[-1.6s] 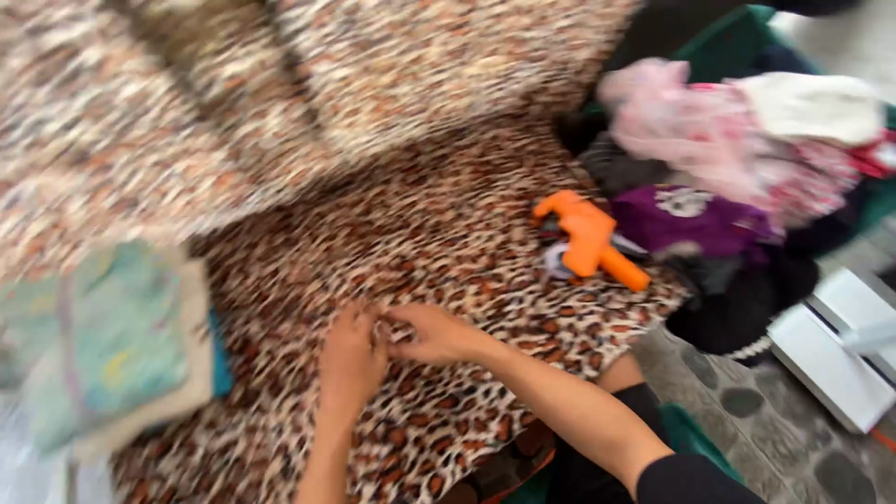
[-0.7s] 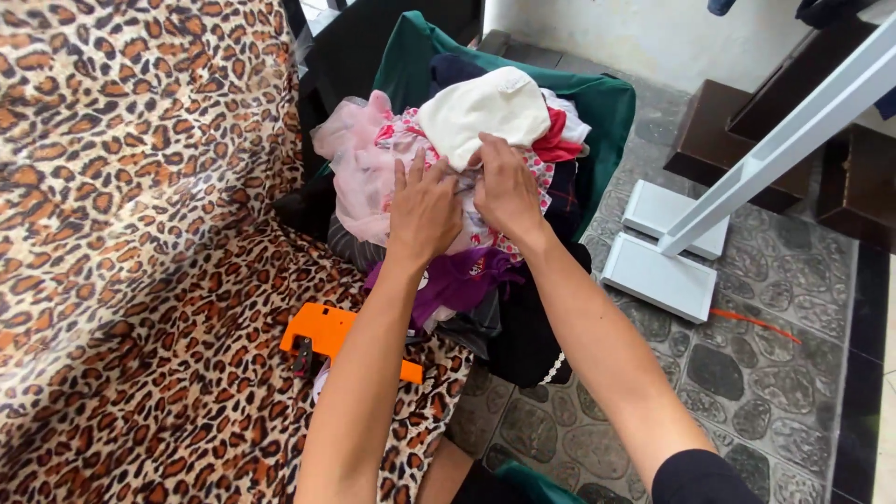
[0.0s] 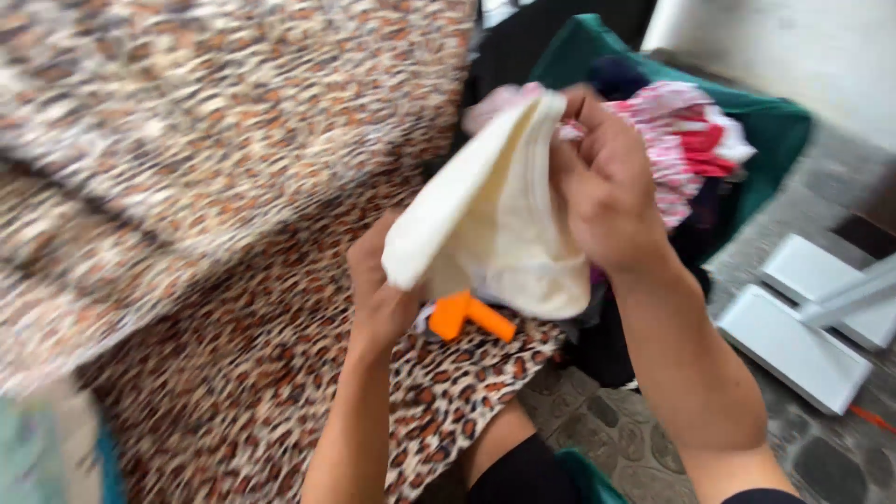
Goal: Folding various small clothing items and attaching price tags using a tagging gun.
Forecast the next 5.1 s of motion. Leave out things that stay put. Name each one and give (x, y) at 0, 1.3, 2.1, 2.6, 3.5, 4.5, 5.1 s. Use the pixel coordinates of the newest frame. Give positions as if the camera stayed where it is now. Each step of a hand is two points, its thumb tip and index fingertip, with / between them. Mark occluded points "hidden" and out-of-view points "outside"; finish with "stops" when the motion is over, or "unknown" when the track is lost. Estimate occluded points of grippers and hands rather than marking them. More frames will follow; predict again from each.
cream baby garment with side tabs: (493, 217) (308, 472) outside (258, 500) (305, 486) (317, 486) (318, 480)
left hand: (425, 242)/(426, 248) outside outside outside outside/(336, 501) (275, 493)/(250, 460) (334, 503)/outside
right hand: (543, 130)/(539, 128) (399, 373)/(402, 373) outside/(331, 483) (302, 479)/(292, 488) (336, 471)/(334, 431) (341, 431)/(337, 420) (360, 423)/(358, 412)

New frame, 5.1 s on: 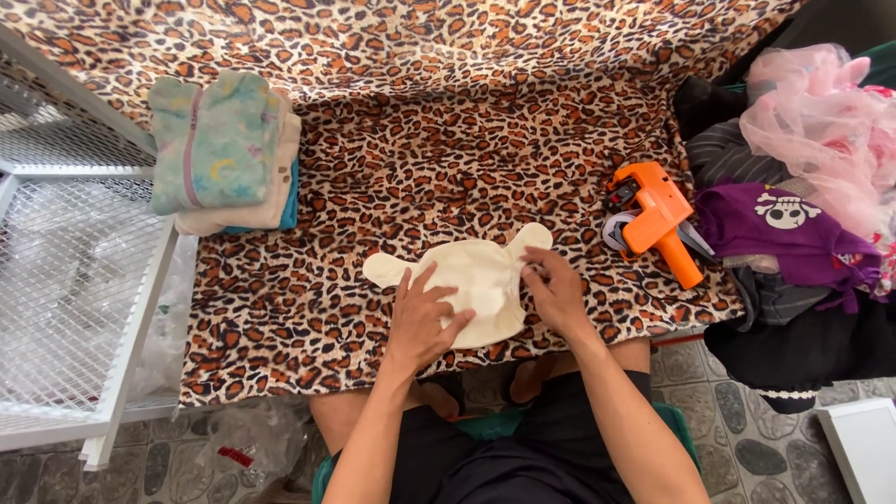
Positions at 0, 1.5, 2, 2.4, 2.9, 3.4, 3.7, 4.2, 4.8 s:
orange price tagging gun: (657, 217) (499, 251) (485, 253) (518, 242) (633, 232) stops
left hand: (475, 312)/(453, 322) (475, 308)/(458, 281) (472, 307)/(450, 290) (471, 307)/(450, 291) (475, 297)/(452, 273) (436, 288)/(419, 254) (421, 278)/(402, 260) (481, 289)/(480, 274) (511, 305)/(500, 261)
right hand: (526, 267)/(523, 259) (519, 291)/(531, 280) (509, 281)/(525, 271) (526, 280)/(549, 274) (652, 273)/(672, 254) (558, 261)/(553, 239) (513, 256)/(514, 223) (481, 293)/(478, 273) (531, 260)/(526, 228)

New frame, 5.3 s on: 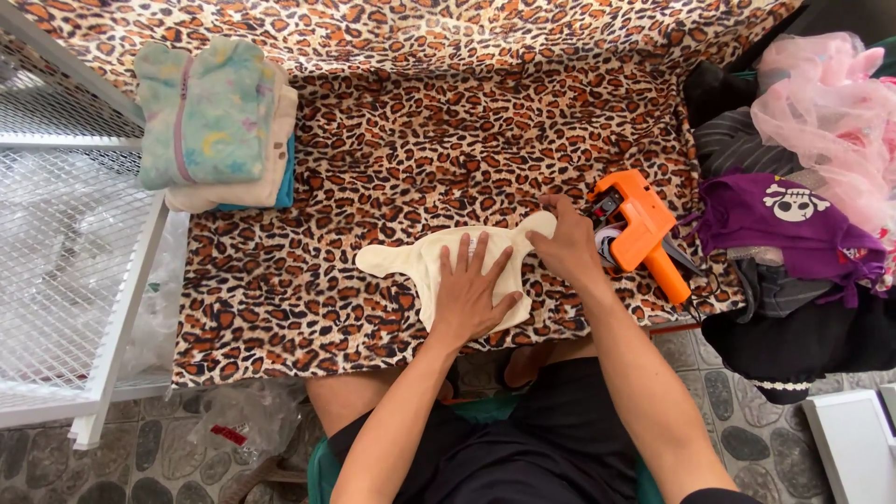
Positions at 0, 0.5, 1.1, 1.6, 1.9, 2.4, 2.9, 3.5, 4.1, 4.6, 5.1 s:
cream baby garment with side tabs: (472, 276) (470, 276) (469, 275) (462, 275) (456, 277) (465, 274) (465, 275) (465, 277) (464, 256) (470, 256) (468, 276)
left hand: (522, 295)/(511, 250) (520, 300)/(507, 262) (494, 293)/(496, 270) (462, 274)/(459, 263) (378, 256)/(349, 261) (432, 259)/(432, 255) (449, 270)/(452, 259) (439, 336)/(446, 310) (424, 244)/(412, 245) (446, 255)/(439, 236) (432, 279)/(425, 316)
right hand: (530, 234)/(543, 202) (503, 229)/(516, 234) (493, 244)/(494, 238) (469, 286)/(474, 249) (448, 286)/(451, 254) (436, 294)/(435, 267) (446, 299)/(450, 260) (517, 320)/(502, 303) (503, 228)/(508, 237) (495, 244)/(509, 219) (511, 254)/(513, 250)

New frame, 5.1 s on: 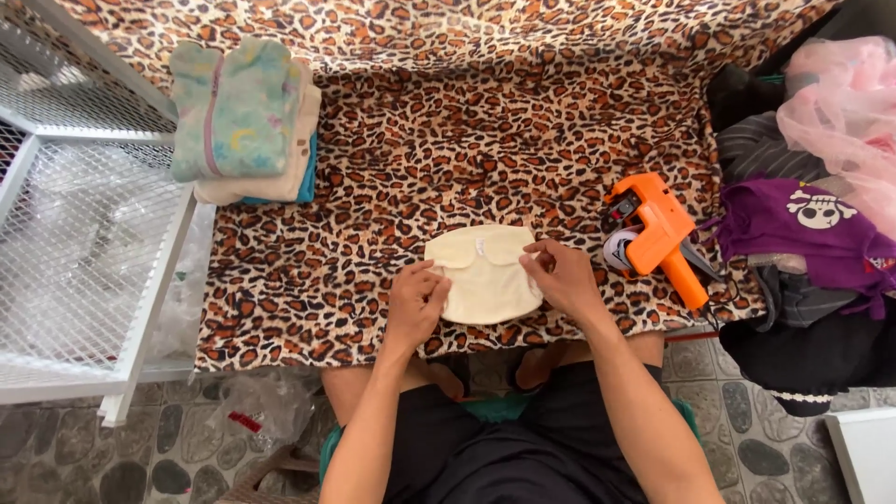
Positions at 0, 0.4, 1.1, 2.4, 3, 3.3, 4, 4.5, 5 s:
cream baby garment with side tabs: (483, 274) (484, 275) (484, 273) (492, 298) (491, 292) stops
left hand: (447, 276)/(440, 312) (455, 263)/(439, 239) (452, 272)/(459, 255) (466, 331)/(470, 324) (490, 305)/(481, 268) (462, 322)/(459, 261) (488, 318)/(492, 278) (477, 329)/(480, 290) (477, 319)/(479, 280)
right hand: (526, 254)/(528, 250) (504, 258)/(527, 240) (516, 273)/(508, 259) (531, 315)/(531, 314) (494, 315)/(500, 271) (521, 307)/(517, 254) (505, 320)/(500, 275) (522, 318)/(505, 282) (523, 312)/(504, 286)

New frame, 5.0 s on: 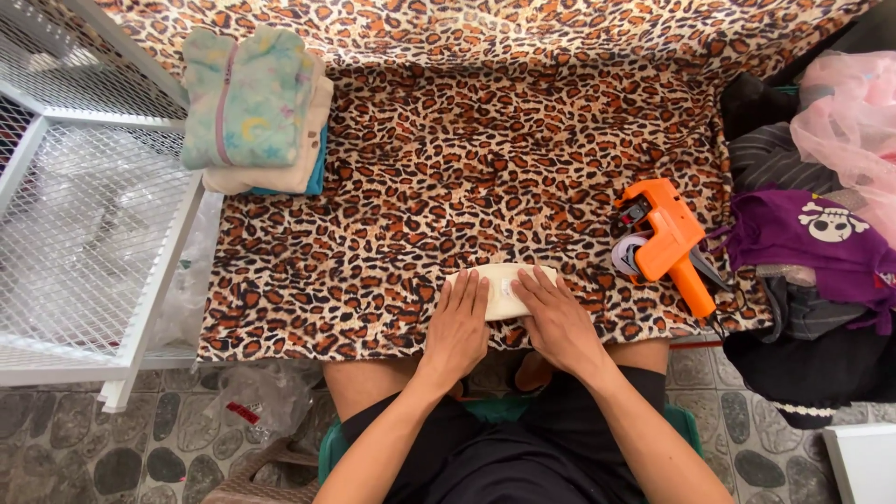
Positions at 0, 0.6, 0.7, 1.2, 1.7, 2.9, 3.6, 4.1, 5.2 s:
cream baby garment with side tabs: (501, 291) (489, 251) (459, 191) (367, 127) stops
sheer pink fabric: (850, 129) (850, 129) (850, 129) (850, 129) (850, 129) outside (440, 207) (492, 235) (511, 236)
left hand: (483, 320)/(486, 280) (456, 268)/(463, 251) (431, 202)/(429, 182) (358, 156)/(354, 132) (475, 159)/(479, 145) outside (510, 208)/(510, 200) (468, 243)/(469, 225) (439, 185)/(453, 180)
right hand: (529, 315)/(511, 287) (522, 247)/(501, 236) (488, 194)/(473, 185) (368, 159)/(371, 132) (532, 153)/(535, 136) (834, 209)/outside (536, 230)/(534, 204) (504, 280)/(500, 254) (544, 252)/(552, 195)

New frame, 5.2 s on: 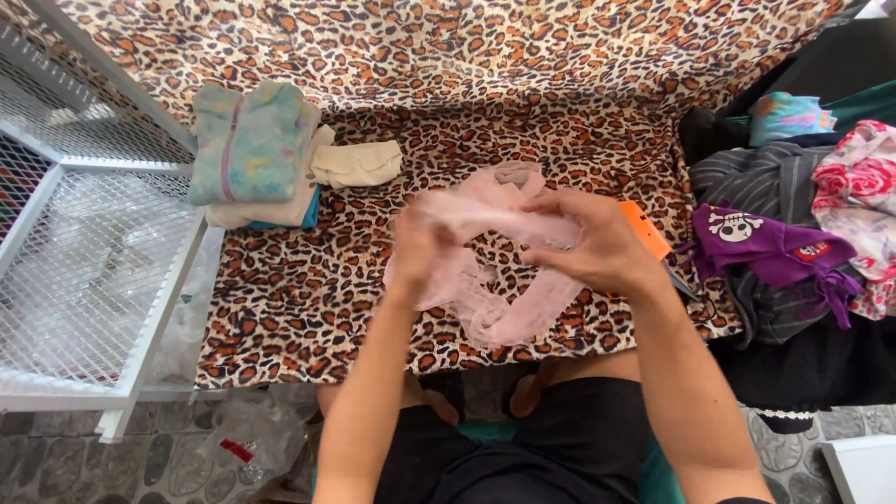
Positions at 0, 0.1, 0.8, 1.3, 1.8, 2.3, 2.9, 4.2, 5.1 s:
sheer pink fabric: (493, 249) (474, 226) (410, 234) (473, 244) (559, 257) (481, 249) (491, 231) (529, 225) (484, 232)
left hand: (425, 206)/(438, 202) (324, 195)/(338, 192) (71, 186)/(148, 170) (489, 258)/(496, 233) (474, 261)/(464, 248) (485, 216)/(471, 218) (461, 245)/(446, 220) (494, 271)/(483, 242) (394, 167)/(410, 172)
right hand: (519, 258)/(523, 207) (585, 218)/(576, 191) (608, 192)/(597, 173) (476, 268)/(477, 215) (728, 253)/(712, 244) (501, 250)/(503, 180) (504, 227)/(507, 198) (627, 162)/(534, 163) (460, 249)/(459, 257)

